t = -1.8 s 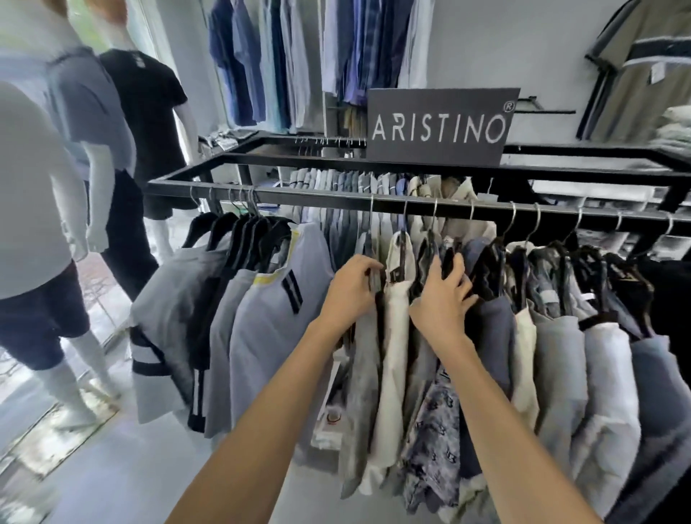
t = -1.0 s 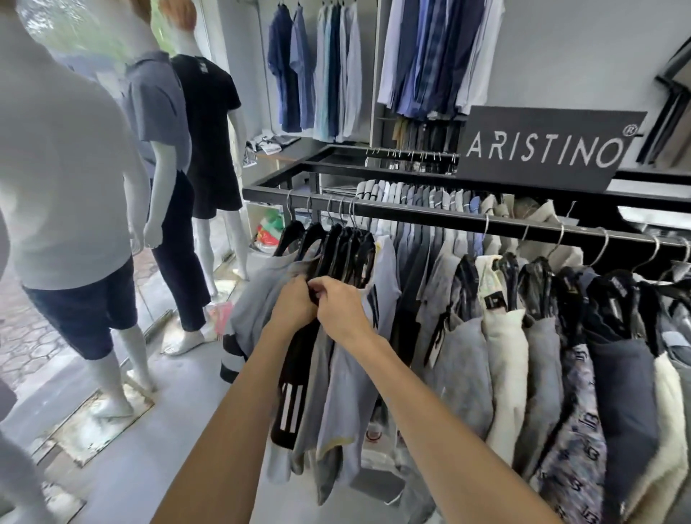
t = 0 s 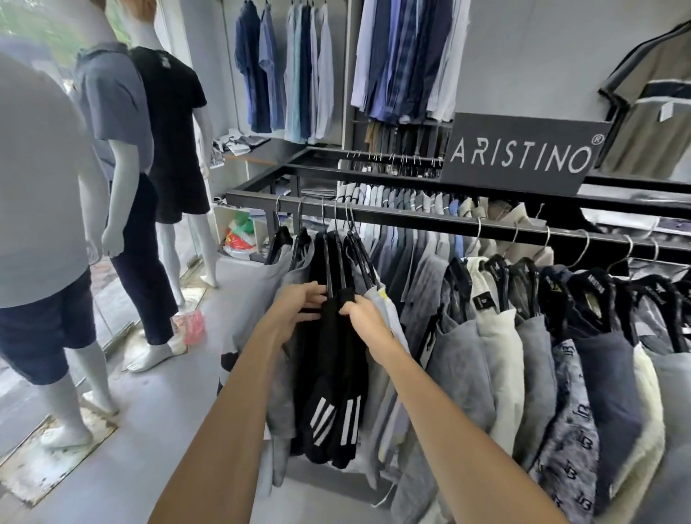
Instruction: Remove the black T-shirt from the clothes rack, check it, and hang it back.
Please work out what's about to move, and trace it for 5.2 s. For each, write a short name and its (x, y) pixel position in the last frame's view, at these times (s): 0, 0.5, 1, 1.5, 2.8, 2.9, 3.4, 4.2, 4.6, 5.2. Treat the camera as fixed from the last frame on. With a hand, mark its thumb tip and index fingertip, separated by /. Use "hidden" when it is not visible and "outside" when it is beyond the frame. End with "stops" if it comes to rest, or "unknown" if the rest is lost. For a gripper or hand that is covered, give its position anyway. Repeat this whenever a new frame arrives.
black T-shirts with white sleeve stripes: (335, 373) (373, 402) (474, 412) outside outside outside outside outside outside outside
light gray T-shirt with black collar: outside outside outside outside outside outside outside outside (656, 470) (681, 400)
left hand: (320, 285)/(330, 291) (333, 247)/(351, 261) (412, 222)/(445, 222) outside outside outside outside outside outside/(686, 379) outside
right hand: (346, 312)/(344, 308) (369, 314)/(376, 298) (517, 348)/(502, 317) outside outside outside outside outside outside outside

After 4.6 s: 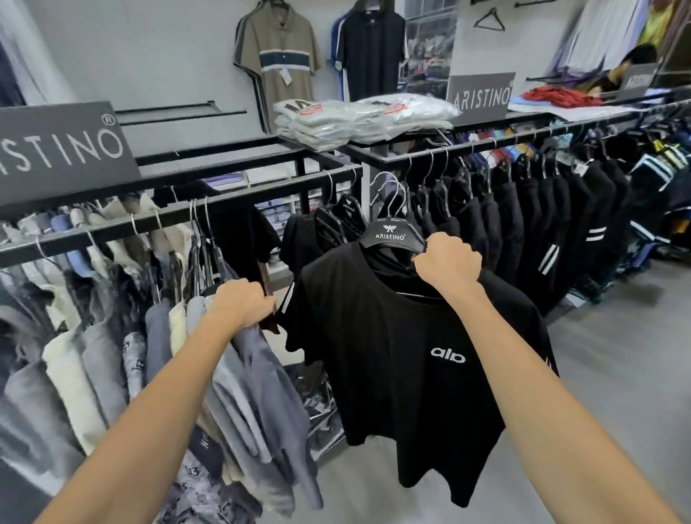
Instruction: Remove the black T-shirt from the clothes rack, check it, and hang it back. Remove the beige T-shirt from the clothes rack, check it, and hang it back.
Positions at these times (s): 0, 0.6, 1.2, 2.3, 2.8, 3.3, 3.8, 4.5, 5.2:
black T-shirts with white sleeve stripes: (410, 362) (344, 348) (327, 311) stops
beige T-shirt: (181, 340) (181, 340) (181, 340) (181, 340) (181, 340) (181, 340) (222, 375) stops
light gray T-shirt with black collar: (240, 394) (239, 328) (239, 328) (239, 328) (247, 354) (260, 355) stops
blue-gray T-shirt: (279, 400) (265, 339) (265, 339) (265, 339) (278, 357) (287, 375) (291, 368) (290, 363) (289, 361)
left hand: (271, 294)/(253, 305) (331, 225)/(330, 250) (291, 211)/(302, 229) (293, 235)/(287, 240) (220, 250)/(224, 240) (204, 293)/(181, 288) (206, 302)/(208, 303) (221, 294)/(187, 260) (222, 288)/(216, 287)
right hand: (426, 256)/(431, 254) (330, 256)/(342, 252) (314, 220)/(310, 232) (313, 233)/(313, 239) (266, 233)/(264, 213) (229, 291)/(233, 276) (233, 294)/(235, 282) (256, 280)/(244, 287) (250, 284)/(240, 294)

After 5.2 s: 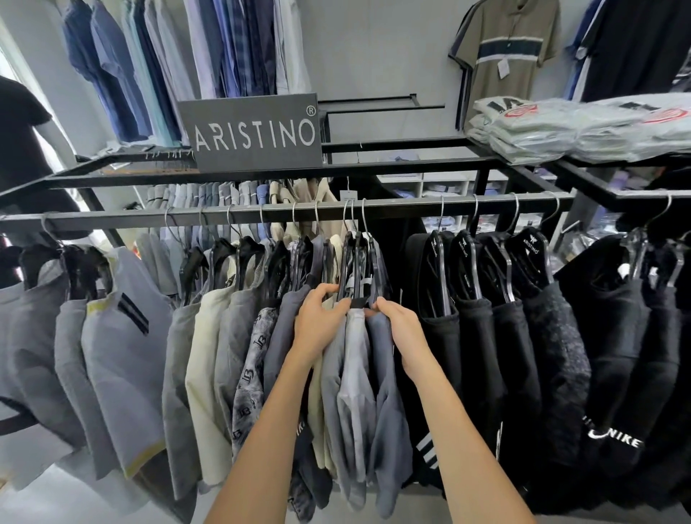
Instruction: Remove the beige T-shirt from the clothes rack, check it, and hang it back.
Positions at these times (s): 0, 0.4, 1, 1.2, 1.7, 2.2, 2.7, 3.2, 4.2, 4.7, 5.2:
beige T-shirt: (317, 400) (317, 400) (317, 400) (317, 400) (317, 400) (317, 400) (307, 386) (230, 426) outside outside outside
light gray T-shirt with black collar: (355, 389) (355, 389) (355, 389) (360, 394) (369, 403) (355, 403) (365, 382) stops
blue-gray T-shirt: (389, 400) (386, 397) (383, 403) (387, 415) (385, 424) (369, 422) (382, 386) stops
left hand: (348, 296)/(344, 291) (328, 287)/(343, 290) (301, 264)/(317, 258) (287, 276)/(282, 261) (265, 307)/(274, 274) (269, 304)/(280, 295) (273, 281)/(280, 277) (255, 276)/(258, 299) outside outside outside
right hand: (376, 301)/(363, 307) (374, 302)/(364, 310) (374, 300)/(381, 286) (351, 286)/(353, 275) (350, 311)/(338, 293) (325, 293)/(334, 291) (320, 295)/(324, 292) (231, 318)/(250, 302) outside outside outside

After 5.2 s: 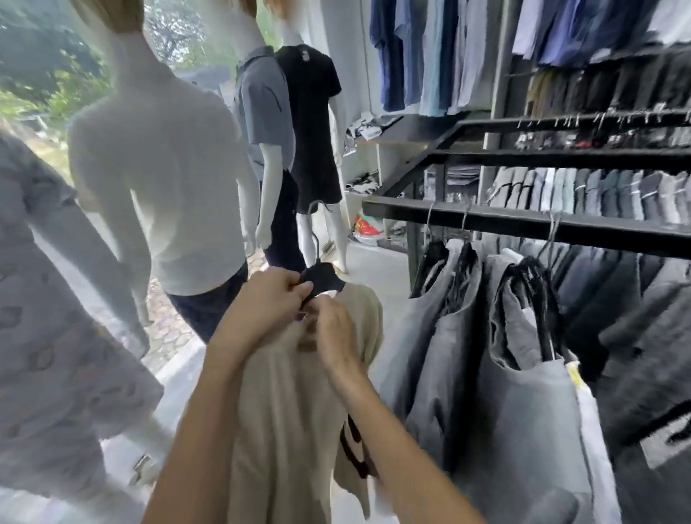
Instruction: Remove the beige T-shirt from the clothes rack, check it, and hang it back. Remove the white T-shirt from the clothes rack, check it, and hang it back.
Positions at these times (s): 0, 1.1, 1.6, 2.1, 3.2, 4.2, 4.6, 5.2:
beige T-shirt: (297, 411) (356, 378) (351, 366) (351, 366) (351, 366) (351, 366) (351, 366) (362, 422)
cream-white T-shirt: hidden hidden hidden outside outside (56, 452) (169, 404) (301, 400)
left hand: (305, 283)/(294, 306) (386, 270)/(384, 276) (468, 278)/(465, 259) outside (593, 438)/(620, 442) (164, 297)/(131, 325) (239, 277)/(230, 294) (376, 280)/(375, 283)
right hand: (309, 300)/(290, 319) (390, 293)/(378, 307) (478, 324)/(464, 306) outside outside (186, 260)/(182, 298) (291, 272)/(297, 255) (393, 298)/(391, 304)

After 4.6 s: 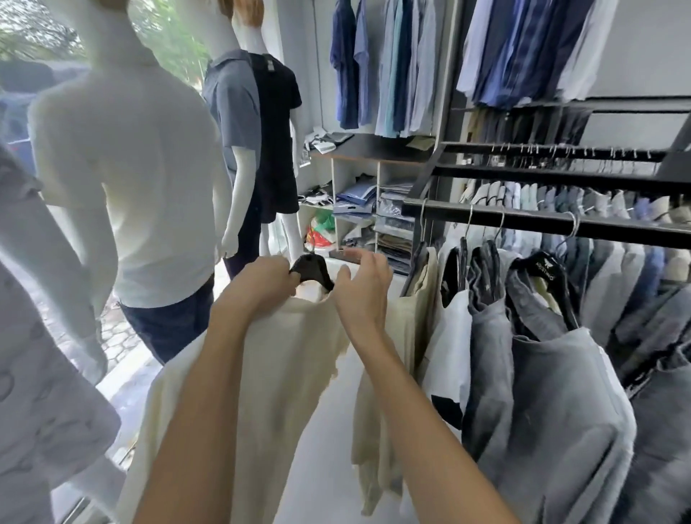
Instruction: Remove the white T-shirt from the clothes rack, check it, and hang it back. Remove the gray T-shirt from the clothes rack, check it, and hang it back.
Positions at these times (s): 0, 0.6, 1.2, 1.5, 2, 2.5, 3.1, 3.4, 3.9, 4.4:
beige T-shirt: (394, 367) (423, 406) (443, 414) (440, 408) (435, 408) (449, 419) (442, 389) stops
cream-white T-shirt: (259, 405) (389, 387) (409, 398) (408, 386) (403, 384) (417, 392) (429, 373) stops
left hand: (290, 274)/(282, 291) (431, 272)/(423, 276) (429, 285)/(429, 292) (430, 264)/(433, 270) (434, 269)/(435, 277) (436, 271)/(435, 276) (611, 282)/(604, 279) outside outside outside
right hand: (346, 268)/(347, 252) (438, 289)/(431, 296) (443, 298)/(437, 299) (443, 302)/(434, 302) (441, 305)/(440, 301) (446, 299)/(442, 298) (646, 309)/(638, 298) outside outside outside

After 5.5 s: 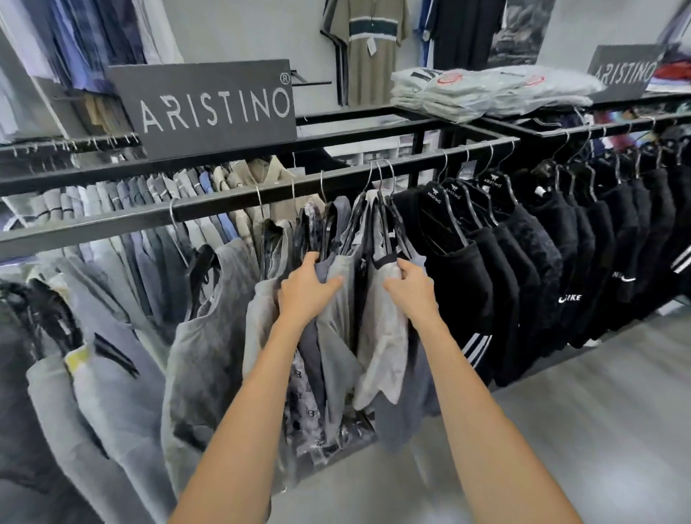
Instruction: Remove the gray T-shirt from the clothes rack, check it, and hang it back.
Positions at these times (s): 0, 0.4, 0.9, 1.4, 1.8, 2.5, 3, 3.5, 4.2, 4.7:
light gray T-shirt with black collar: (383, 330) (405, 323) (383, 324) (369, 365) (295, 427) (236, 423) (335, 379) (389, 359) (403, 352) (405, 351)
blue-gray T-shirt: (416, 373) (416, 373) (416, 373) (428, 359) (387, 325) (387, 325) (427, 349) (466, 328) (500, 322) (476, 316)
left hand: (341, 276)/(318, 256) (341, 278)/(317, 257) (357, 282)/(352, 251) (374, 263)/(355, 260) (283, 309)/(267, 315) (233, 304)/(230, 298) (318, 275)/(297, 261) (376, 270)/(368, 267) (382, 261)/(373, 258) (383, 264)/(379, 265)
right hand: (393, 275)/(399, 261) (416, 276)/(418, 258) (377, 258)/(381, 244) (351, 243)/(378, 260) (250, 262)/(260, 290) (305, 258)/(325, 241) (391, 264)/(403, 260) (451, 238)/(454, 253) (465, 244)/(486, 256) (445, 242)/(447, 257)

